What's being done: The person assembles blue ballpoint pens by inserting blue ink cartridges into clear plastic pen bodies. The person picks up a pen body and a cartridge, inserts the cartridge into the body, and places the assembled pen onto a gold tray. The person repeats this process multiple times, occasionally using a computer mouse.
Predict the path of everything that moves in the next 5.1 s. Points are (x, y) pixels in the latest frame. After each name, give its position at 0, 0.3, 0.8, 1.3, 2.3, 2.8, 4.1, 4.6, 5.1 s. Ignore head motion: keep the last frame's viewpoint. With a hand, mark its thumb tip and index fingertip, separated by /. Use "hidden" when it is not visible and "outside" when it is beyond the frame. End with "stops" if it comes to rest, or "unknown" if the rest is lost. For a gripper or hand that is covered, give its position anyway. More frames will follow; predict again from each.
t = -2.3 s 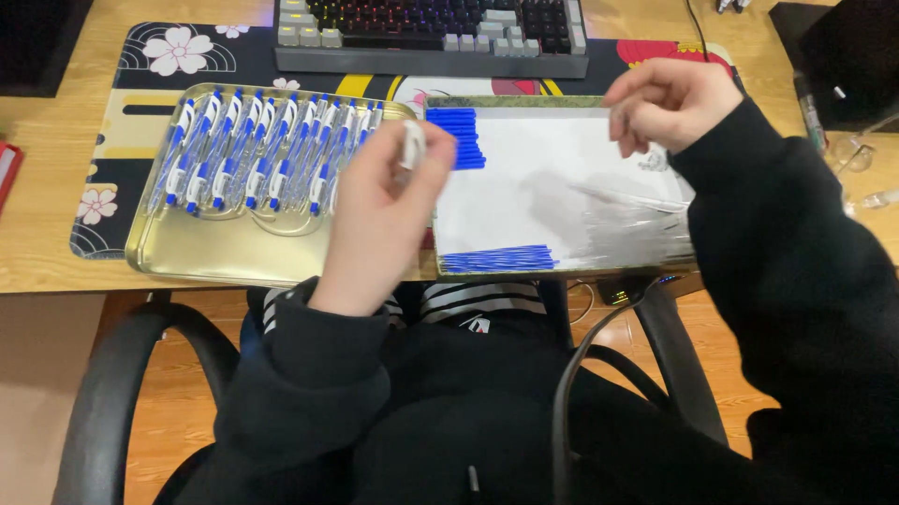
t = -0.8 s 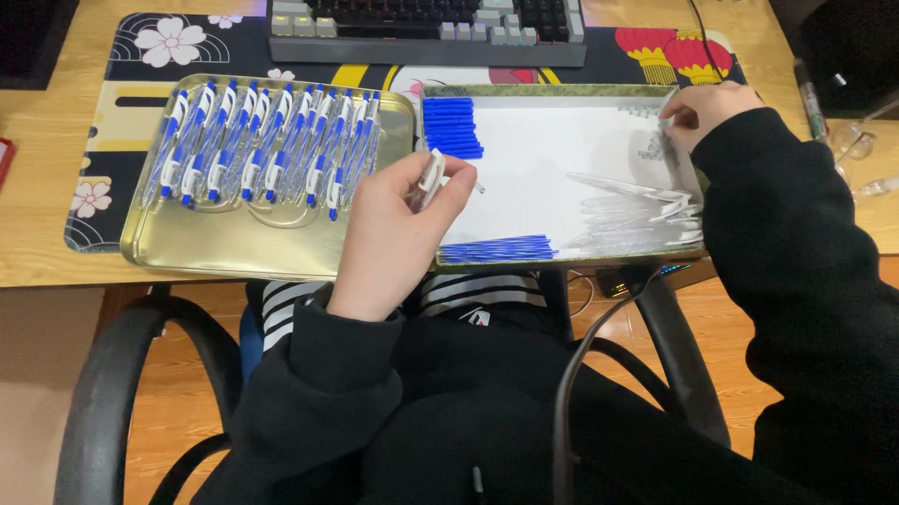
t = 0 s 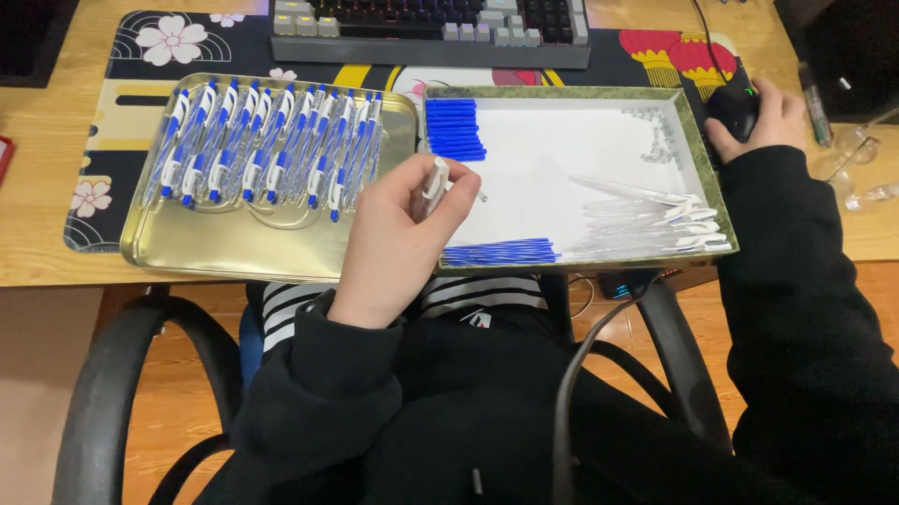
clear pen body with white clip: (431, 189) (435, 190) (438, 191) (424, 190) (427, 208) (426, 208) (466, 200) (456, 205) (439, 202)
black computer mouse: (732, 111) (732, 111) (742, 118) (739, 105) (732, 132) (734, 152) stops
small metal spring: (482, 198) (482, 198) (482, 198) (482, 198) (482, 198) (482, 198) (510, 185) hidden hidden
left hand: (473, 181)/(470, 200) (471, 185)/(471, 200) (479, 185)/(450, 213) (472, 175)/(451, 201) (473, 194)/(451, 226) (477, 198)/(432, 233) (489, 199)/(502, 170) (481, 203)/(488, 179) (466, 199)/(472, 180)
right hand: (712, 127)/(754, 84) (720, 130)/(746, 85) (729, 134)/(752, 98) (735, 121)/(756, 88) (731, 140)/(749, 108) (883, 46)/(855, 38) (523, 189)/(506, 182) (500, 185)/(495, 187) (488, 191)/(489, 201)

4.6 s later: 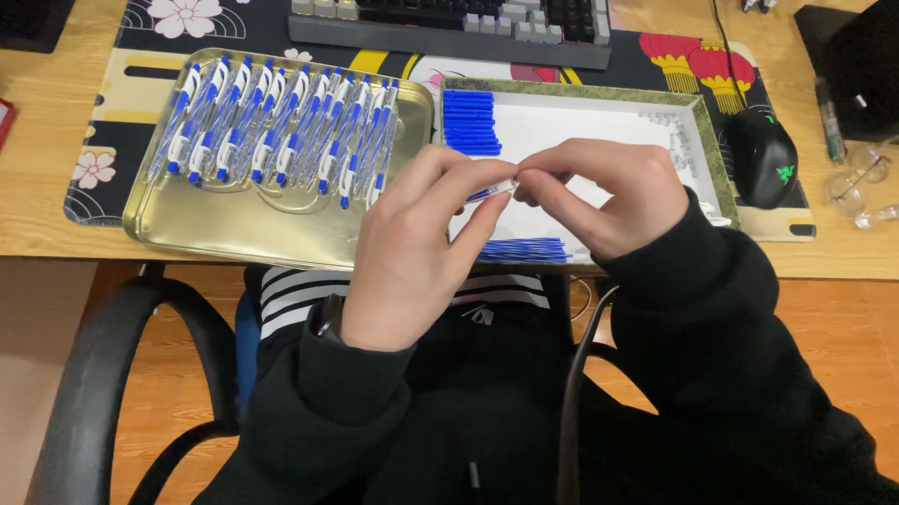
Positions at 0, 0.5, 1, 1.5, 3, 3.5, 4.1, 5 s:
clear pen body with white clip: (475, 196) (457, 192) (441, 184) (432, 181) (405, 225) (401, 217) (414, 215) (427, 210)
thin blue ink cartridge: hidden hidden hidden (485, 207) (454, 190) hidden hidden hidden
blue plastic pen tube: hidden hidden hidden hidden hidden hidden (472, 145) (507, 174)
left hand: (501, 195)/(509, 171) (486, 190)/(494, 170) (475, 172)/(479, 151) (452, 169)/(472, 131) (447, 209)/(442, 208) (441, 202)/(436, 201) (453, 203)/(449, 203) (464, 195)/(471, 183)
right hand: (521, 178)/(514, 180) (507, 184)/(505, 196) (517, 257)/(516, 242) (511, 215)/(516, 211) (576, 64)/(513, 95) (497, 153)/(505, 134) (488, 140)/(496, 132) (533, 176)/(529, 153)

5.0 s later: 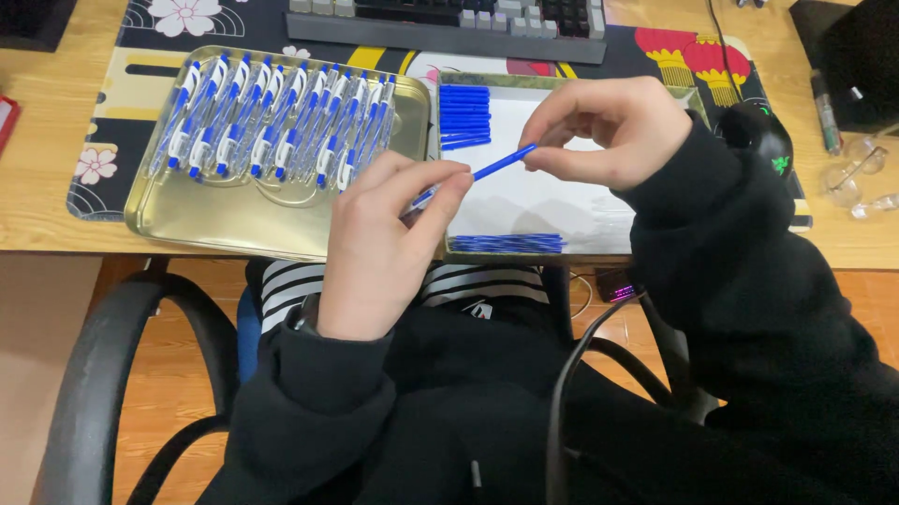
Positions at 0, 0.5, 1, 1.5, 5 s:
clear pen body with white clip: (424, 199) (440, 220) (439, 219) (444, 212) hidden
blue plastic pen tube: (503, 163) (511, 172) (490, 180) (477, 183) hidden
left hand: (461, 183)/(468, 172) (483, 197)/(488, 191) (486, 195)/(489, 186) (488, 191)/(486, 184) (176, 19)/(189, 42)
right hand: (529, 165)/(525, 143) (531, 176)/(523, 157) (501, 188)/(505, 171) (520, 196)/(483, 180) unknown

